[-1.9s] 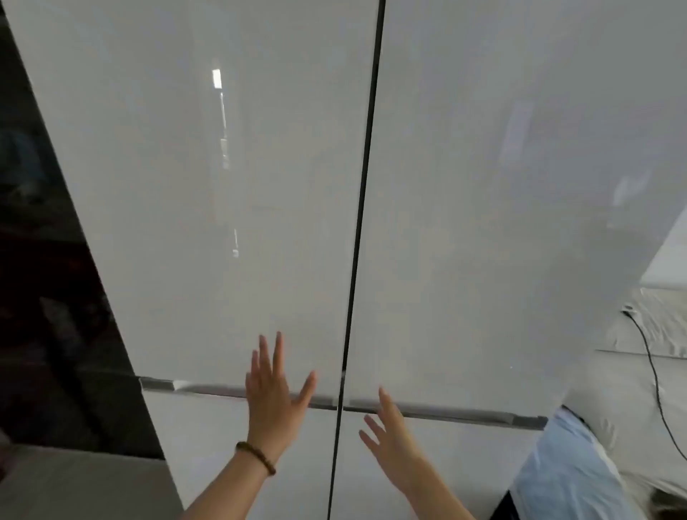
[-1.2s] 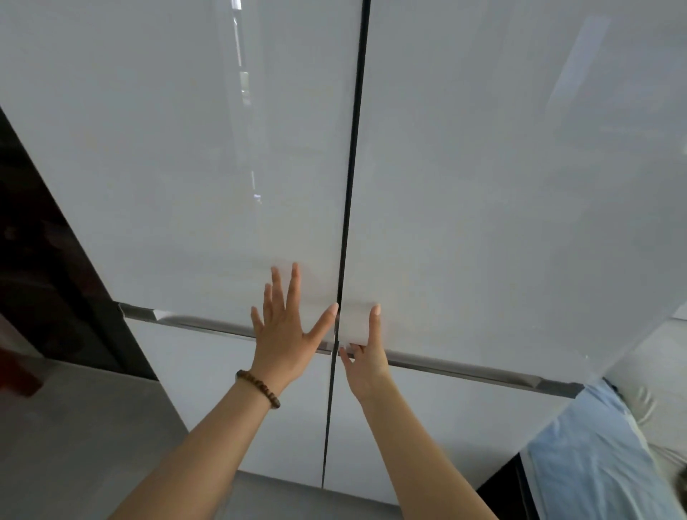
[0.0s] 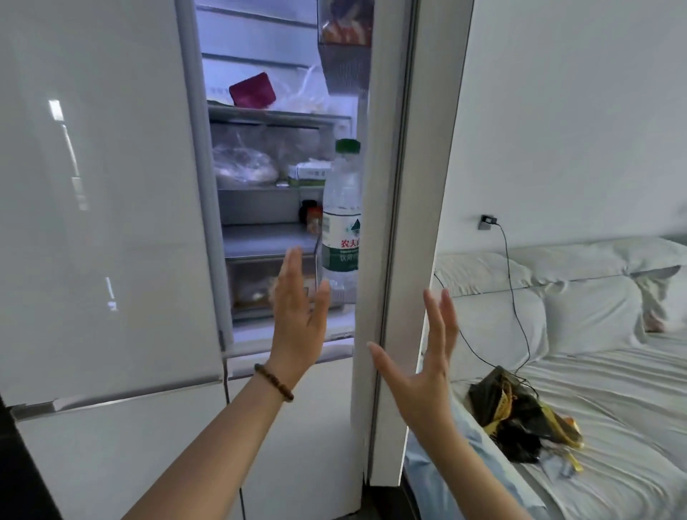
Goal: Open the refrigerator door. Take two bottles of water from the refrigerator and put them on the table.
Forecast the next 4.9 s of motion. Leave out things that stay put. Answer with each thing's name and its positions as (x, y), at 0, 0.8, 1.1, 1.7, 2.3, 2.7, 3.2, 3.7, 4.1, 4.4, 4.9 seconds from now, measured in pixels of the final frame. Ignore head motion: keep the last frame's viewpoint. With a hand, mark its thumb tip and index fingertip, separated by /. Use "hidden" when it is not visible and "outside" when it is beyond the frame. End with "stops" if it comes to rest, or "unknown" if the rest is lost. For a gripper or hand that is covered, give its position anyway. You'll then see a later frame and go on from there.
white refrigerator door: (406, 172) (482, 158) (488, 161) (486, 129) stops
white refrigerator door: (97, 182) (97, 182) (97, 182) (97, 182) (97, 182) (107, 246) (114, 245) (38, 198) outside outside outside
left hand: (324, 280)/(300, 245) (505, 269)/(490, 267) (516, 270)/(505, 257) (202, 348)/(192, 349) (170, 354)/(161, 376) (183, 346)/(183, 362) (167, 386)/(159, 395) (14, 388)/outside outside outside outside
right hand: (370, 344)/(423, 288) (533, 290)/(578, 246) (547, 291)/(587, 247) (294, 326)/(309, 289) (190, 355)/(218, 345) (183, 340)/(212, 336) (182, 368)/(222, 348) (71, 391)/(132, 344) outside outside outside

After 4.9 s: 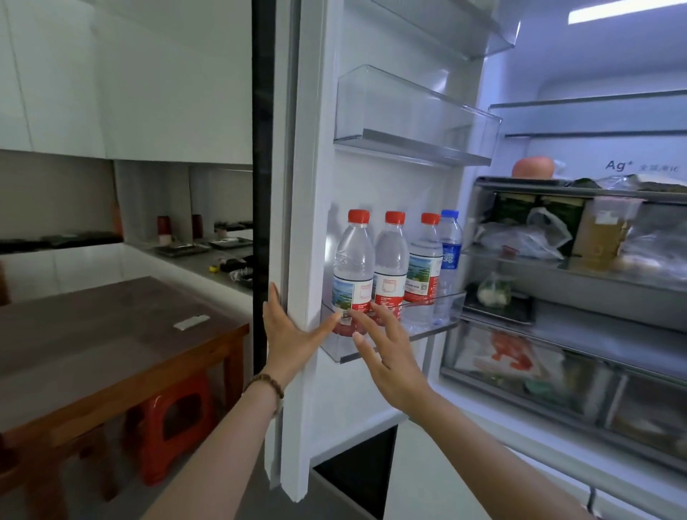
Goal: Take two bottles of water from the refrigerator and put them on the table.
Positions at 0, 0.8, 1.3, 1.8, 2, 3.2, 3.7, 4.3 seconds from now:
green-capped water bottle: hidden hidden hidden hidden hidden outside outside (5, 287)
left hand: (344, 316)/(274, 278) outside unknown
right hand: (356, 334)/(349, 306) outside unknown

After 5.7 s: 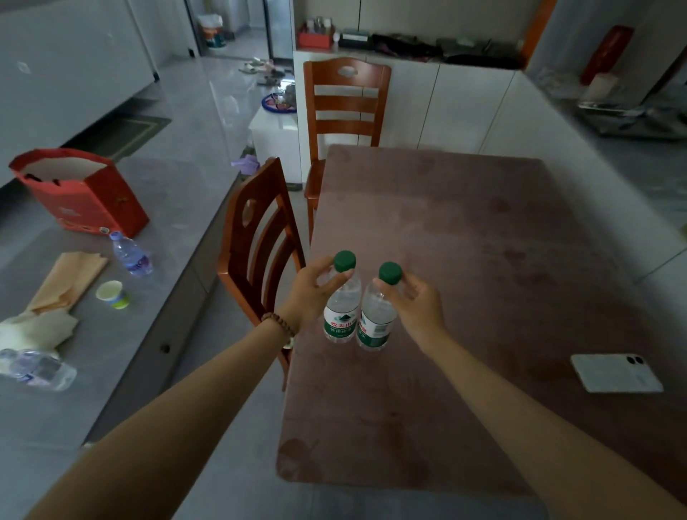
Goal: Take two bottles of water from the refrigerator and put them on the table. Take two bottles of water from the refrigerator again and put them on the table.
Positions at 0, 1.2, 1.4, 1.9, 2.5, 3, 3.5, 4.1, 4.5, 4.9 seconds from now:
left hand: (352, 272)/(355, 263) (374, 299)/(373, 265) (410, 460)/(418, 382) unknown
right hand: (373, 281)/(378, 270) (481, 386)/(535, 352) outside unknown

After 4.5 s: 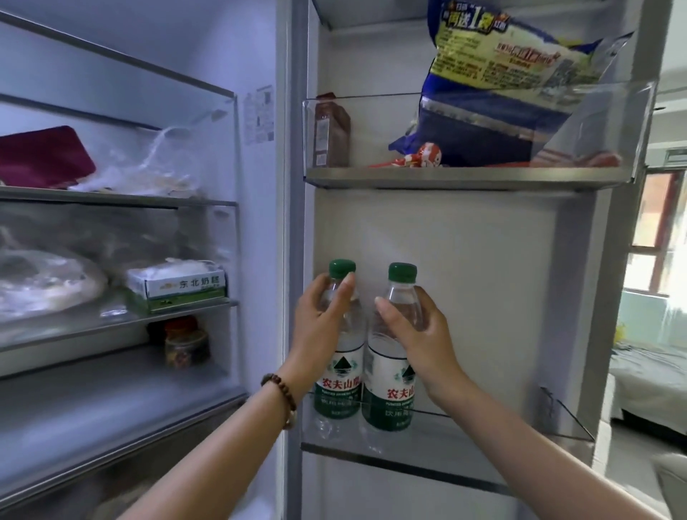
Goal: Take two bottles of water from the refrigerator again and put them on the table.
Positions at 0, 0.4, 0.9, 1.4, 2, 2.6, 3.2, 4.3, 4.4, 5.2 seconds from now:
green-capped water bottle: (392, 354) (429, 297) outside hidden hidden hidden hidden hidden hidden hidden
green-capped water bottle: (339, 346) (347, 293) hidden hidden hidden hidden hidden hidden hidden hidden
left hand: (353, 279)/(358, 277) (362, 218)/(362, 211) unknown
right hand: (376, 302)/(381, 297) (399, 249)/(413, 236) (329, 456)/(279, 241) unknown

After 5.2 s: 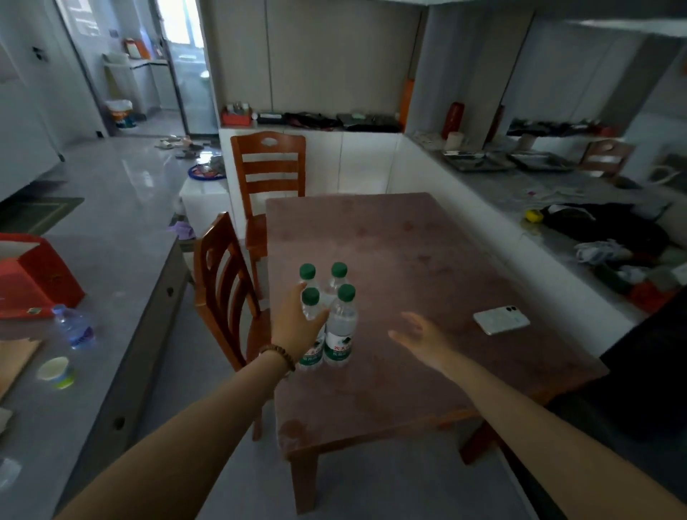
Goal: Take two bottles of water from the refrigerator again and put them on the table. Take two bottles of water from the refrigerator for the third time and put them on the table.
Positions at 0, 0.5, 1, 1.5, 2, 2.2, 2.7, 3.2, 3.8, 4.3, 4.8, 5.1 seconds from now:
left hand: (329, 306)/(306, 282) (410, 463)/(394, 398) unknown
right hand: (388, 331)/(401, 313) outside unknown

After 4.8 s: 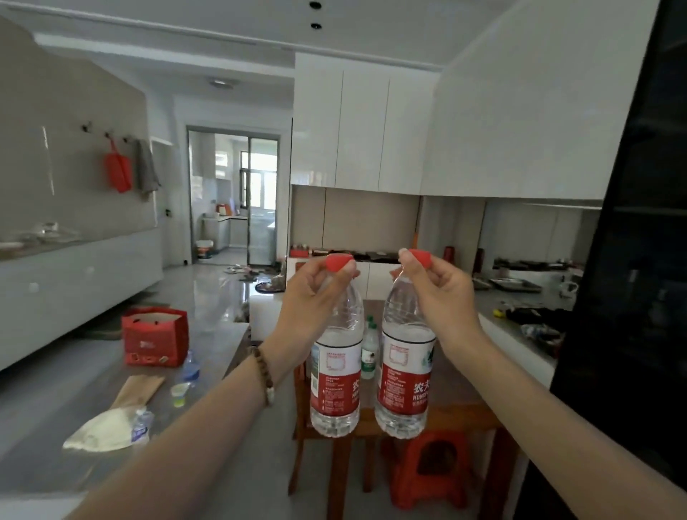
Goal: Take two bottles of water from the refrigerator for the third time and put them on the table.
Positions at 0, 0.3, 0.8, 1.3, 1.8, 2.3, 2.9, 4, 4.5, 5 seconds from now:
red-capped water bottle: (336, 348) (354, 326) (382, 311) (394, 321) (385, 337) stops
red-capped water bottle: (406, 346) (404, 320) (404, 309) (415, 322) (402, 331) (396, 339) stops
left hand: (354, 264)/(352, 259) (372, 272)/(374, 267) (391, 281)/(392, 276) (402, 297)/(401, 294) (394, 317)/(393, 312) (387, 324)/(384, 318) (387, 323)/(385, 317) (420, 332)/(415, 336) (422, 379)/(414, 366) (454, 430)/(462, 384)
right hand: (400, 254)/(396, 258) (397, 264)/(395, 263) (401, 277)/(403, 275) (410, 297)/(414, 295) (401, 313)/(403, 311) (393, 320)/(395, 318) (393, 320)/(395, 319) (452, 359)/(470, 358) (476, 414)/(498, 396) (545, 484)/(577, 412)

